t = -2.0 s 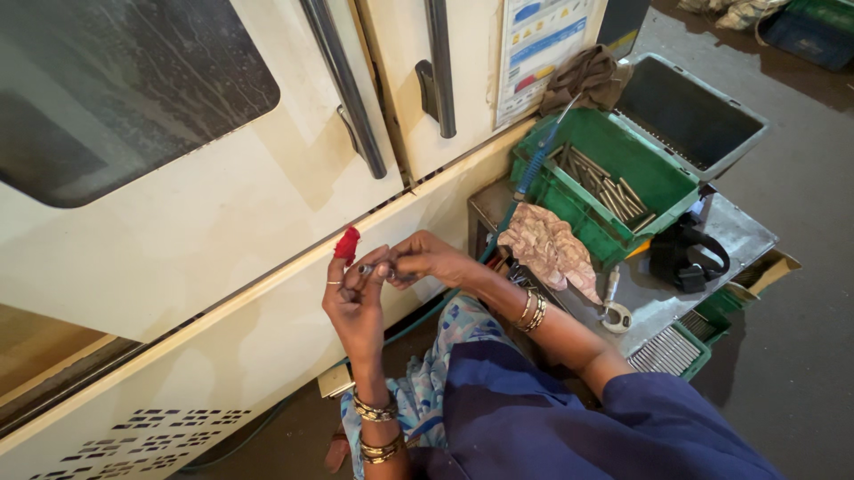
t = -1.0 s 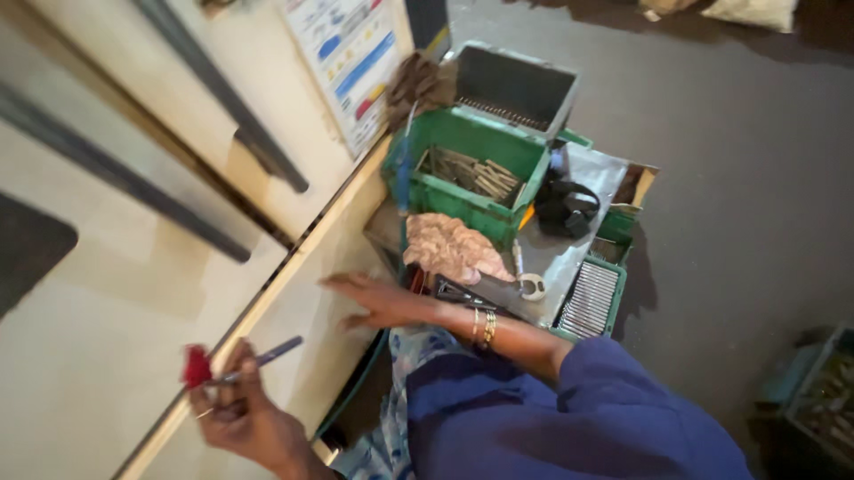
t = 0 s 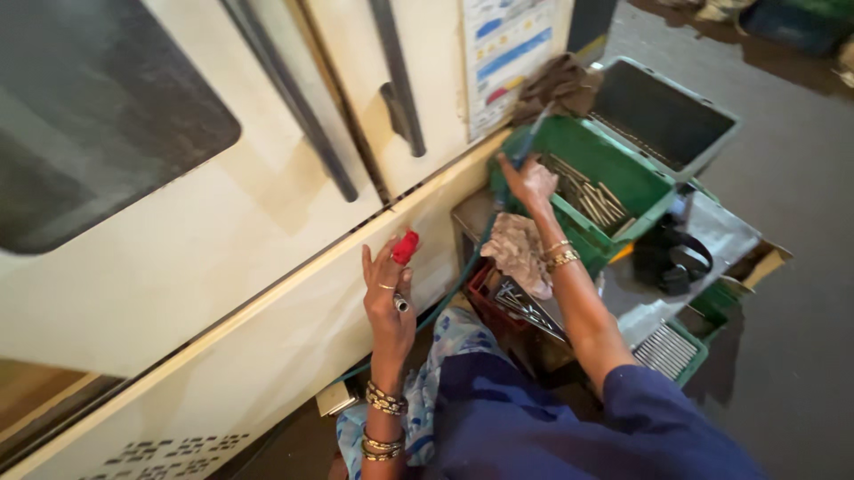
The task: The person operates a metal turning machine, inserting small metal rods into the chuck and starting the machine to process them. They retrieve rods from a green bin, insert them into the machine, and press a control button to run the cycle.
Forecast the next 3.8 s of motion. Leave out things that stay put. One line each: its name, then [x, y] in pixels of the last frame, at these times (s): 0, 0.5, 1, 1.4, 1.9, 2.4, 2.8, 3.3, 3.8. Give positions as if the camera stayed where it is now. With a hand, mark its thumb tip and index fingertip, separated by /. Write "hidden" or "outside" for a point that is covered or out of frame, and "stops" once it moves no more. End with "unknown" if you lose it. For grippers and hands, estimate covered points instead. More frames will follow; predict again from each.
hollow metal rod: [399, 301] [277, 346] [258, 389] [255, 398] [256, 393] [258, 406] [390, 310] [428, 299] [452, 267]
blue air blow gun with hose: [515, 163] [391, 315] [353, 379] [346, 381] [334, 379] [437, 245] [556, 133] [521, 164] [521, 164]
left hand: [405, 269]/[405, 252] [224, 348]/[237, 344] [207, 396]/[218, 392] [197, 398]/[214, 397] [210, 389]/[229, 386] [202, 409]/[211, 392] [403, 289]/[401, 270] [455, 271]/[442, 248] [458, 284]/[416, 230]
right hand: [502, 157]/[529, 164] [389, 345]/[373, 324] [353, 412]/[346, 390] [342, 411]/[350, 394] [330, 410]/[352, 383] [419, 255]/[433, 251] [537, 130]/[558, 138] [495, 174]/[526, 138] [445, 284]/[442, 263]

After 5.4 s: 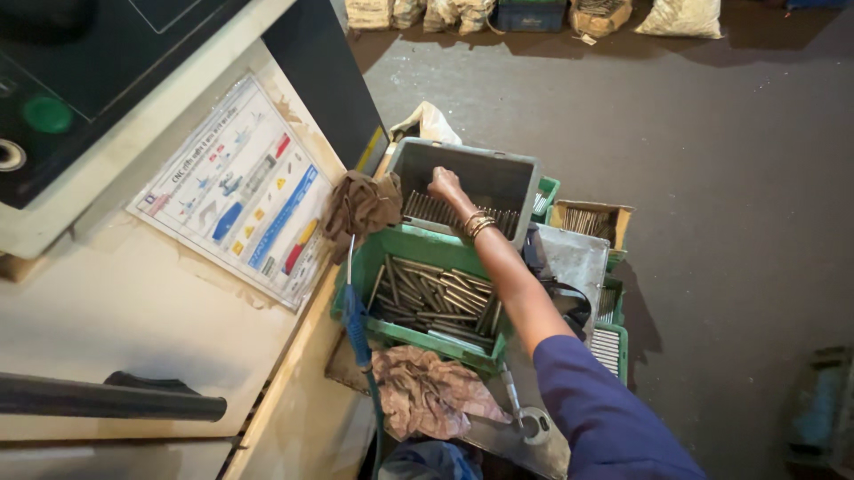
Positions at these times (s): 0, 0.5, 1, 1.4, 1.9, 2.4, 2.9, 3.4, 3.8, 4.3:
hollow metal rod: hidden hidden hidden hidden hidden hidden [426, 297] [424, 288] [418, 289] [413, 271]
right hand: [428, 183]/[432, 178] [453, 197]/[455, 194] [480, 225]/[489, 223] [410, 284]/[415, 269] [417, 308]/[420, 303] [417, 305]/[429, 288] [421, 304]/[425, 296] [417, 286]/[419, 280] [396, 294]/[407, 287] [402, 288]/[417, 288]

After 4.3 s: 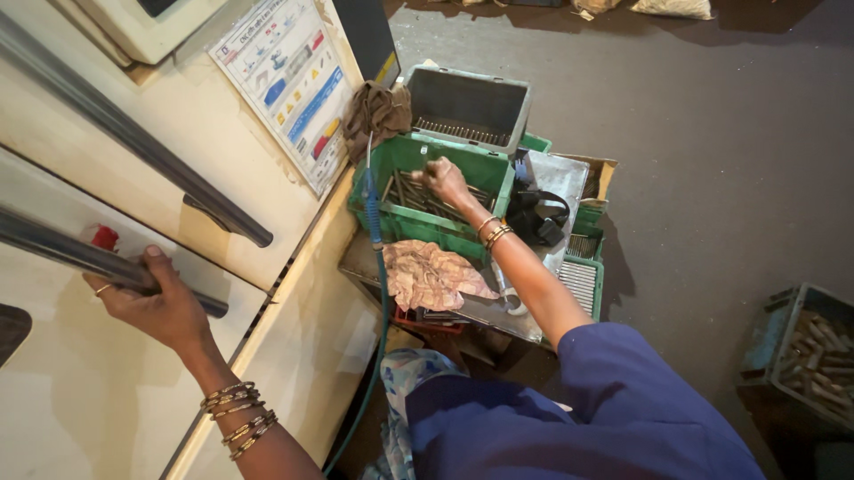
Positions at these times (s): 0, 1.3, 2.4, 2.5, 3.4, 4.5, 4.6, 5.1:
hollow metal rod: [426, 161] [429, 173] [426, 180] stops

